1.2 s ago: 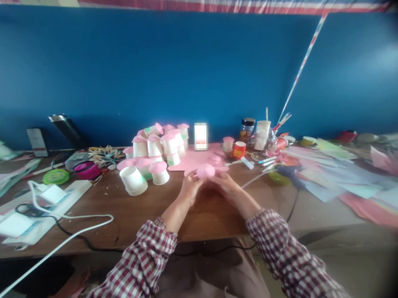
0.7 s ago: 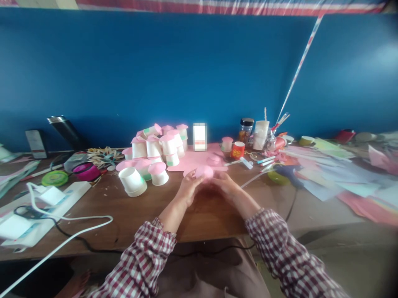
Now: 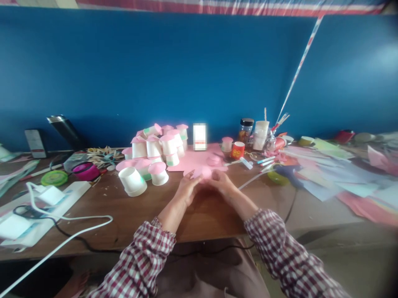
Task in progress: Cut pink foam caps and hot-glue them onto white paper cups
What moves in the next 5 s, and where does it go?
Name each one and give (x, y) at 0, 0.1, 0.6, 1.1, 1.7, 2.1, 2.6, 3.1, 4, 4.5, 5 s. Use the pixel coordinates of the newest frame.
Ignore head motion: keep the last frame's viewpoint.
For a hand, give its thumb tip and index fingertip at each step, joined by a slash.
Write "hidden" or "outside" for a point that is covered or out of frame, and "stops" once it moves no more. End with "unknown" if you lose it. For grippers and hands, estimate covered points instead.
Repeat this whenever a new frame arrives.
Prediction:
pink round foam cap: (203, 173) (203, 174) (203, 172) (204, 172) (192, 174) (192, 176) (201, 186) (204, 192) (206, 190) (206, 190) (203, 184)
white glue stick tube: (246, 163) (246, 163) (246, 163) (246, 163) (246, 163) (246, 163) hidden hidden (211, 172) stops
left hand: (204, 174)/(198, 168) (204, 175)/(197, 168) (206, 176)/(200, 169) (206, 177)/(196, 167) (190, 179)/(192, 174) (194, 183)/(197, 181) (190, 188)/(197, 186) (198, 194)/(202, 192) (195, 192)/(200, 193) (197, 194)/(201, 194) (195, 190)/(199, 186)
right hand: (203, 181)/(208, 176) (203, 183)/(207, 176) (206, 178)/(212, 174) (210, 175)/(212, 171) (220, 159)/(221, 155) (224, 166)/(224, 164) (239, 165)/(240, 163) unknown

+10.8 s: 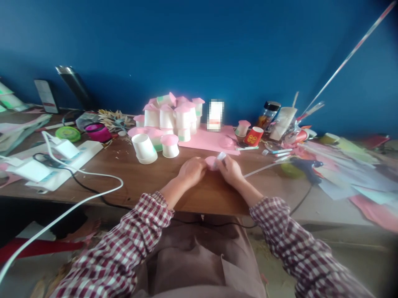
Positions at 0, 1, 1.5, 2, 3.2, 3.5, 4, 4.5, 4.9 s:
pink round foam cap: (211, 162) (210, 166) (209, 165) (211, 164) (219, 153) (219, 153) (220, 154) (220, 160) (221, 154)
white glue stick tube: (221, 157) (258, 151) (264, 155) stops
left hand: (206, 169)/(210, 170) (204, 167)/(204, 157) (203, 167)/(204, 157) (205, 166)/(206, 159) (211, 154)/(210, 155) (215, 156)/(213, 158) (218, 160)/(215, 162) (219, 156)/(218, 160) (218, 157)/(218, 157)
right hand: (217, 161)/(218, 162) (253, 154)/(255, 152) (233, 156)/(233, 153) (220, 164)/(218, 163) (226, 157)/(224, 158) (224, 155)/(222, 157) (228, 154)/(229, 160) (227, 155)/(228, 162) (230, 154)/(228, 157)

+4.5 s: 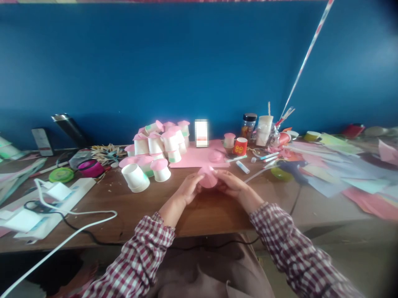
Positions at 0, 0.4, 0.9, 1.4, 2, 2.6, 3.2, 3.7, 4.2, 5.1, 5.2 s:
left hand: (206, 173)/(206, 177) (205, 174)/(206, 174) (205, 175)/(204, 175) (206, 174)/(205, 174) (209, 176)/(208, 173) (207, 174)/(206, 172) (206, 174)/(202, 166) stops
right hand: (213, 171)/(216, 177) (216, 170)/(215, 172) (212, 173)/(213, 174) (211, 173)/(211, 171) (209, 173)/(211, 173) (209, 176)/(208, 179) (204, 179)/(205, 184) (205, 178)/(206, 181) (212, 169)/(213, 174) (213, 165)/(210, 177) (214, 165)/(211, 177)

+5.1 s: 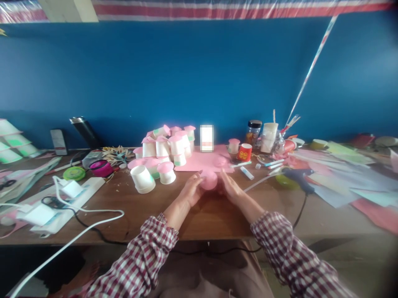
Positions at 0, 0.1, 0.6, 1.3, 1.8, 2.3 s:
pink round foam cap: (209, 180) (210, 180) (211, 183) (215, 165) (214, 177) (211, 175)
right hand: (218, 170)/(215, 182) (219, 170)/(216, 181) (214, 173)/(216, 183) (218, 161)/(221, 166) (219, 178)/(222, 177) (217, 174)/(219, 175)

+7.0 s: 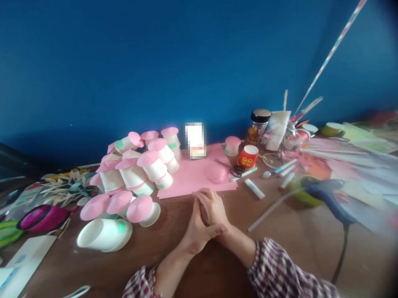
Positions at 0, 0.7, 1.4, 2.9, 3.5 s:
left hand: (226, 226)/(205, 190) (207, 208)/(208, 211) (212, 210)/(215, 203) (195, 202)/(198, 215) (203, 205)/(208, 202)
right hand: (198, 205)/(192, 194) (204, 198)/(199, 185) (200, 199)/(195, 193) (206, 196)/(203, 189) (211, 209)/(209, 199)

